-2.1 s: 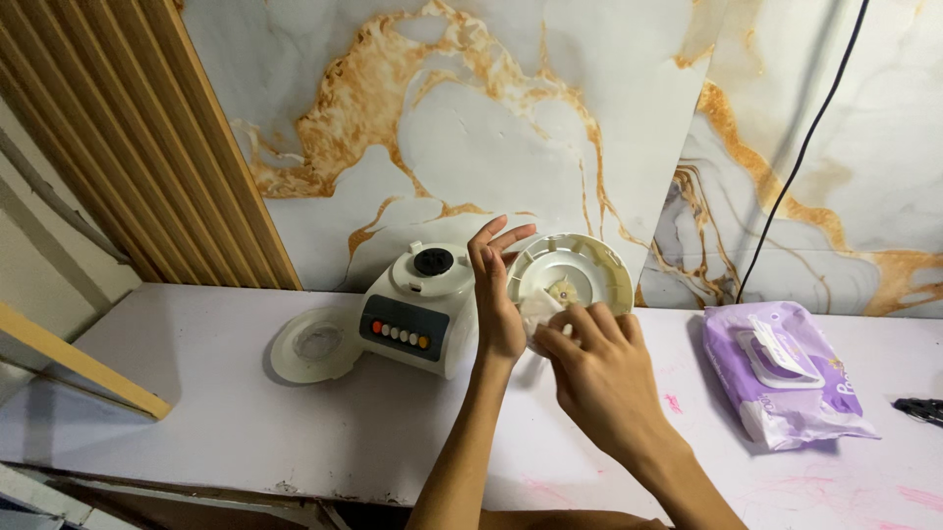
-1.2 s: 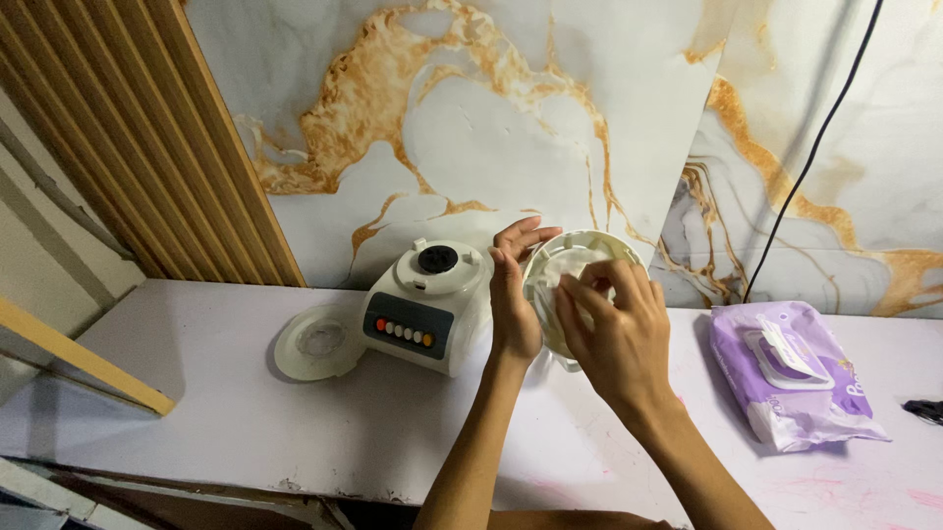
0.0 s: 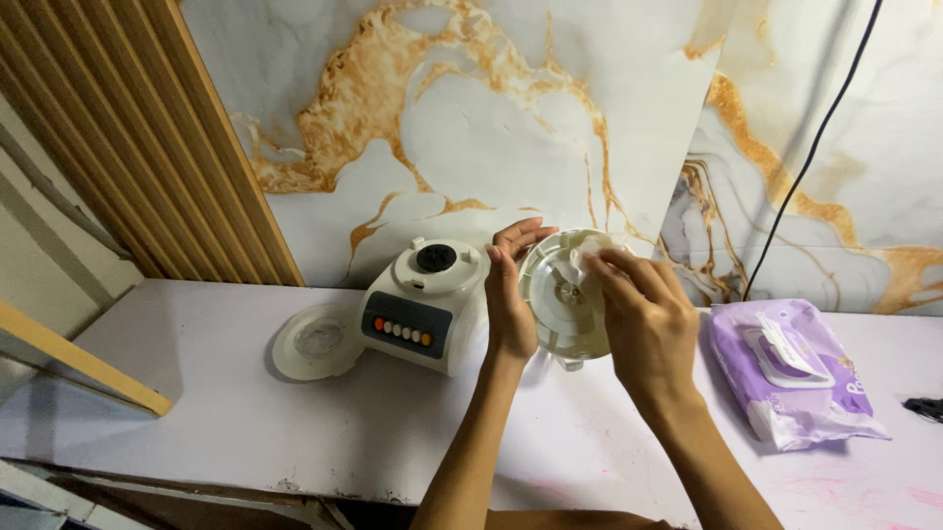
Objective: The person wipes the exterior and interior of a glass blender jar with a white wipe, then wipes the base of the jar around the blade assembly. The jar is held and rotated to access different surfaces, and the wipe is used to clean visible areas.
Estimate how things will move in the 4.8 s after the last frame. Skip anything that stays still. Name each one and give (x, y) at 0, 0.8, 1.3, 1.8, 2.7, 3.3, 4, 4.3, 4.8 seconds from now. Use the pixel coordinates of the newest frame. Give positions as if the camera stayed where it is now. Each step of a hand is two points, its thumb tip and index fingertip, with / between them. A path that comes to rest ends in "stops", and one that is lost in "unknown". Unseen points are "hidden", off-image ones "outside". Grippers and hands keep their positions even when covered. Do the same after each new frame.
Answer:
white wipe: (588, 262) (555, 269) (614, 271) (593, 322) (533, 290) (545, 295) (564, 303) (557, 308) (585, 299)
left hand: (489, 250)/(537, 224) (495, 253)/(536, 224) (503, 246)/(541, 229) (500, 248)/(538, 225) (481, 260)/(536, 223) (505, 255)/(539, 226) (512, 248)/(540, 226) stops
right hand: (606, 283)/(589, 257) (575, 294)/(555, 267) (605, 316)/(599, 279) (596, 341)/(592, 323) (546, 326)/(527, 292) (561, 338)/(538, 298) (570, 332)/(557, 296) (573, 311)/(564, 293) (586, 303)/(577, 274)

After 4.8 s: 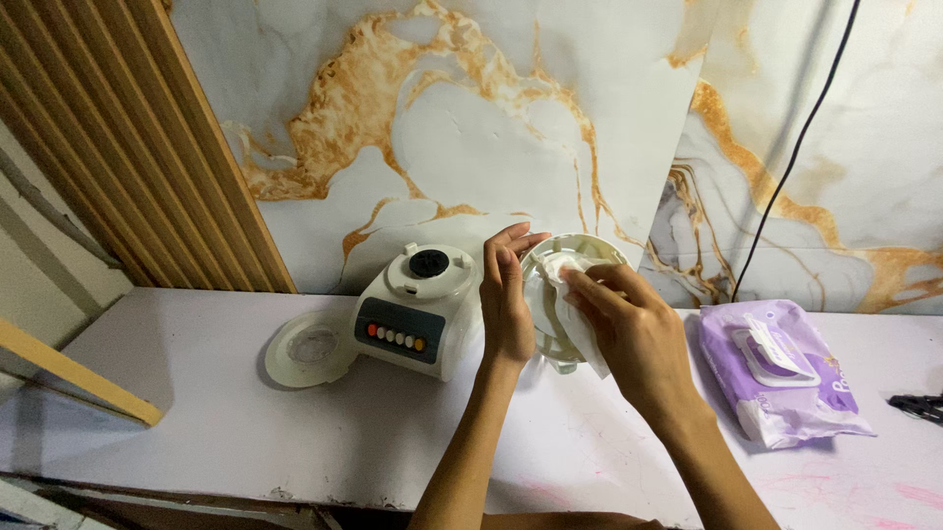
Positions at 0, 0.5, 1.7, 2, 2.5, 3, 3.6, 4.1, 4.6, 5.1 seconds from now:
white wipe: (575, 299) (583, 319) (557, 348) (578, 331) (597, 308) (593, 302) (597, 309) (566, 295) (580, 296) (556, 304)
left hand: (500, 248)/(528, 227) (503, 248)/(528, 226) (498, 247)/(521, 225) (505, 244)/(523, 226) (507, 243)/(524, 226) (507, 242)/(524, 224) (508, 243)/(525, 227) (506, 243)/(524, 225) (521, 247)/(534, 227) (520, 251)/(532, 227)
right hand: (575, 303)/(566, 274) (593, 306)/(593, 291) (569, 332)/(581, 320) (591, 321)/(591, 304) (600, 308)/(602, 290) (597, 310)/(588, 281) (599, 315)/(596, 287) (571, 293)/(562, 272) (596, 302)/(589, 276) (575, 293)/(564, 275)

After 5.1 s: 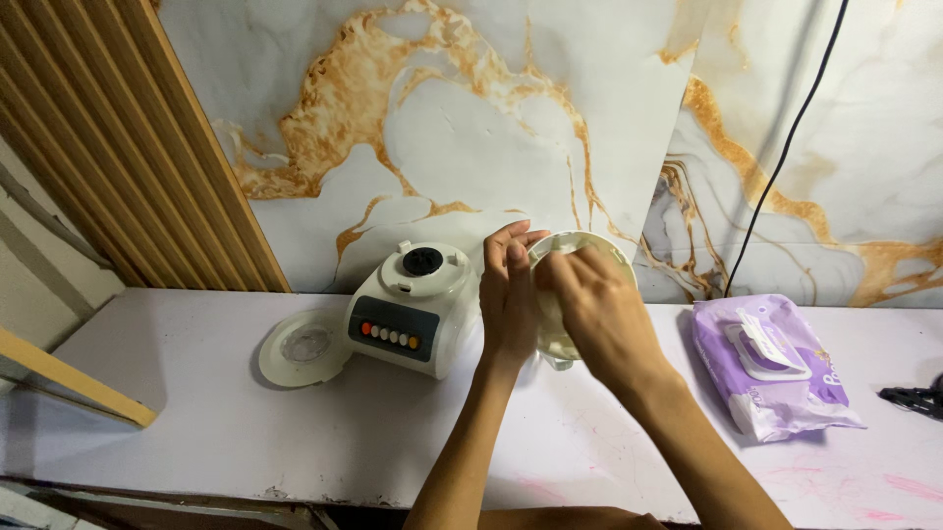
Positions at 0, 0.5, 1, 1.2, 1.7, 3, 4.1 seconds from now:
white wipe: (548, 302) (555, 315) (568, 315) (558, 316) (540, 312) (599, 244) (616, 309)
left hand: (512, 249)/(524, 226) (496, 245)/(518, 224) (500, 245)/(520, 225) (496, 246)/(519, 225) (492, 248)/(517, 226) (470, 257)/(508, 223) (473, 248)/(499, 219)
right hand: (567, 290)/(556, 273) (566, 345)/(556, 321) (584, 334)/(578, 308) (580, 345)/(567, 317) (548, 331)/(545, 309) (599, 241)/(592, 216) (620, 287)/(629, 272)

